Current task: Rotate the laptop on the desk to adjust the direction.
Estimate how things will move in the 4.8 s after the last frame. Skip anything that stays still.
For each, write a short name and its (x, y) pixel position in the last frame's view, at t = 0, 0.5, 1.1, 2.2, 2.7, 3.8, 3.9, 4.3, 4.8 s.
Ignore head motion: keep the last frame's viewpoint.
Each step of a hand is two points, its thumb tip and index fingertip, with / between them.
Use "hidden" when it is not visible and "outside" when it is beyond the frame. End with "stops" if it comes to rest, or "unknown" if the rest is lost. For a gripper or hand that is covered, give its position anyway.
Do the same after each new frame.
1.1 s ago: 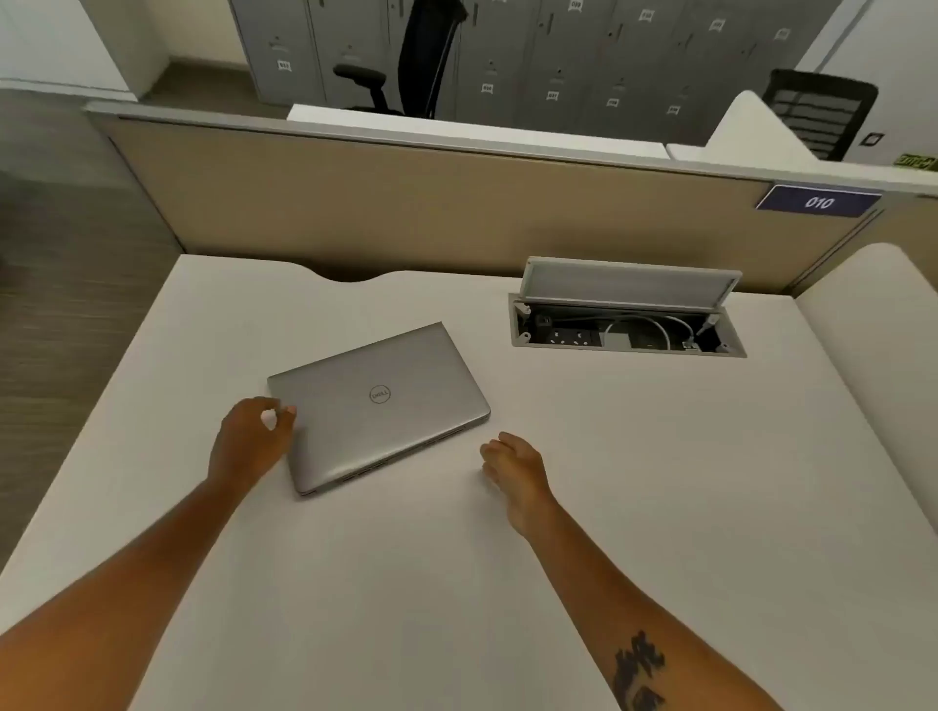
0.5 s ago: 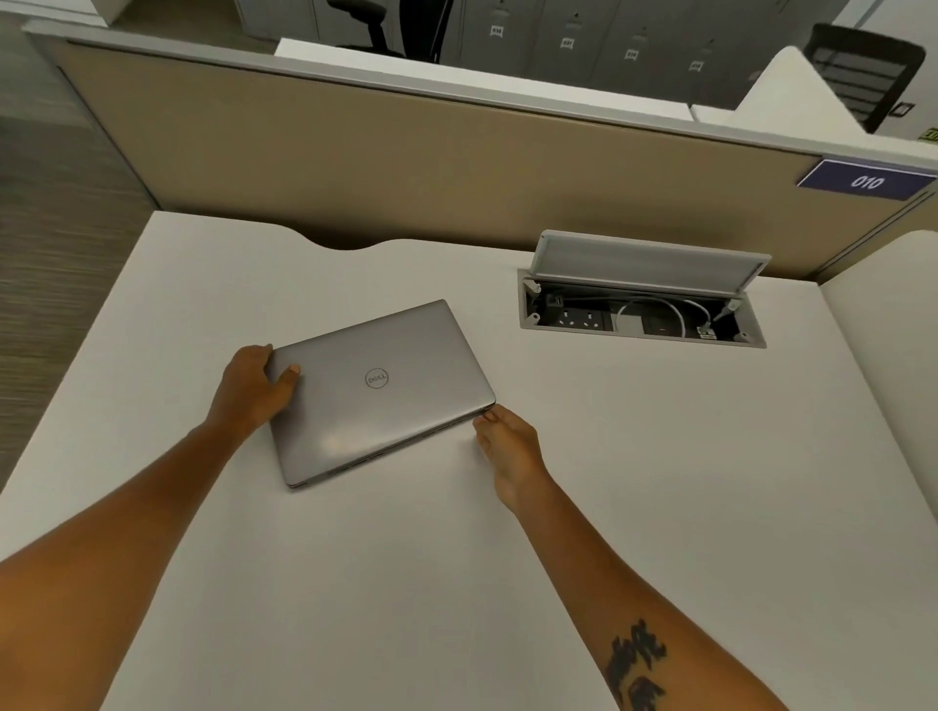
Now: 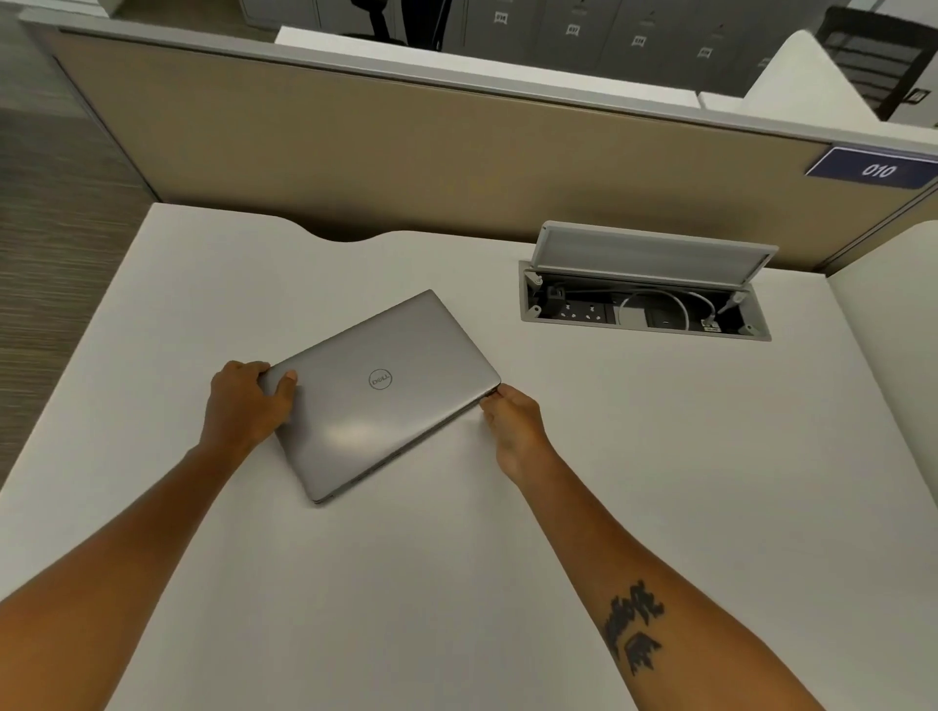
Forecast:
silver Dell laptop: (381, 386) (396, 407) (406, 421) (410, 427) (430, 440) (454, 439) (454, 437) (456, 437) (481, 434)
left hand: (289, 377)/(269, 380) (295, 440)/(285, 471) (336, 471)/(311, 469) (378, 418)/(338, 407) (395, 444)/(355, 450) (386, 387)/(353, 379) (394, 381)/(366, 377) (400, 364)/(384, 366) (408, 374)/(393, 383)
right hand: (476, 405)/(470, 383) (474, 396)/(474, 374) (459, 426)/(471, 400) (466, 468)/(461, 452) (487, 442)/(481, 429) (493, 490)/(573, 464) (489, 499)/(573, 479) (515, 492)/(529, 485) (558, 460)/(562, 457)

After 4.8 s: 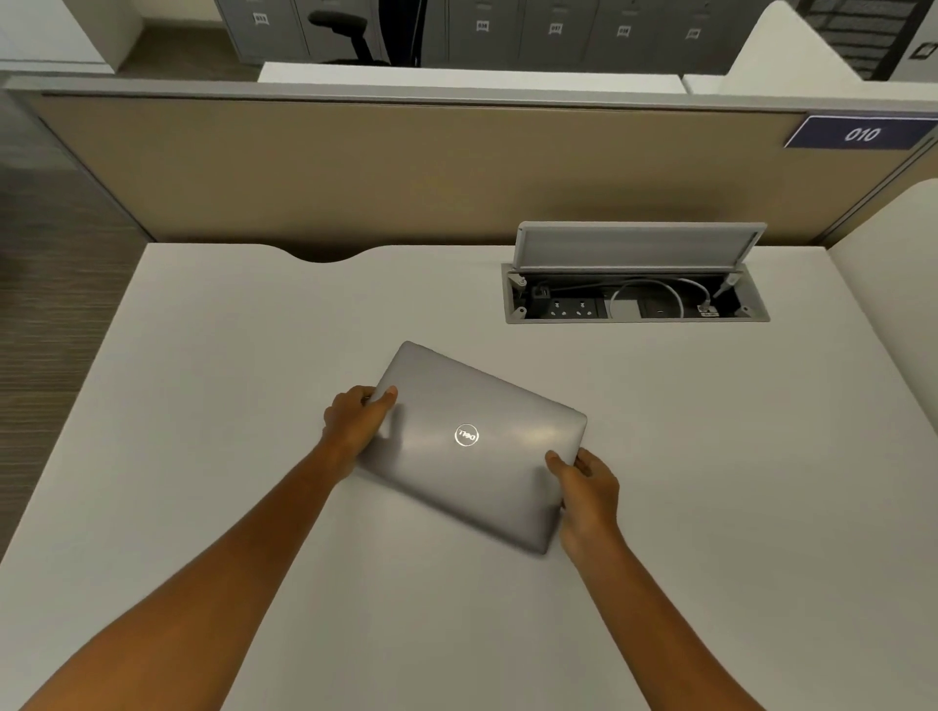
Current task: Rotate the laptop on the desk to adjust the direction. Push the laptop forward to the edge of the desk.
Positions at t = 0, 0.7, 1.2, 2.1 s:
silver Dell laptop: (467, 440) (505, 412) (516, 396) (517, 394)
left hand: (390, 387)/(380, 397) (393, 375)/(404, 400) (402, 366)/(415, 392) (401, 365)/(418, 392)
right hand: (546, 461)/(551, 457) (582, 393)/(587, 407) (593, 368)/(597, 382) (591, 367)/(597, 378)

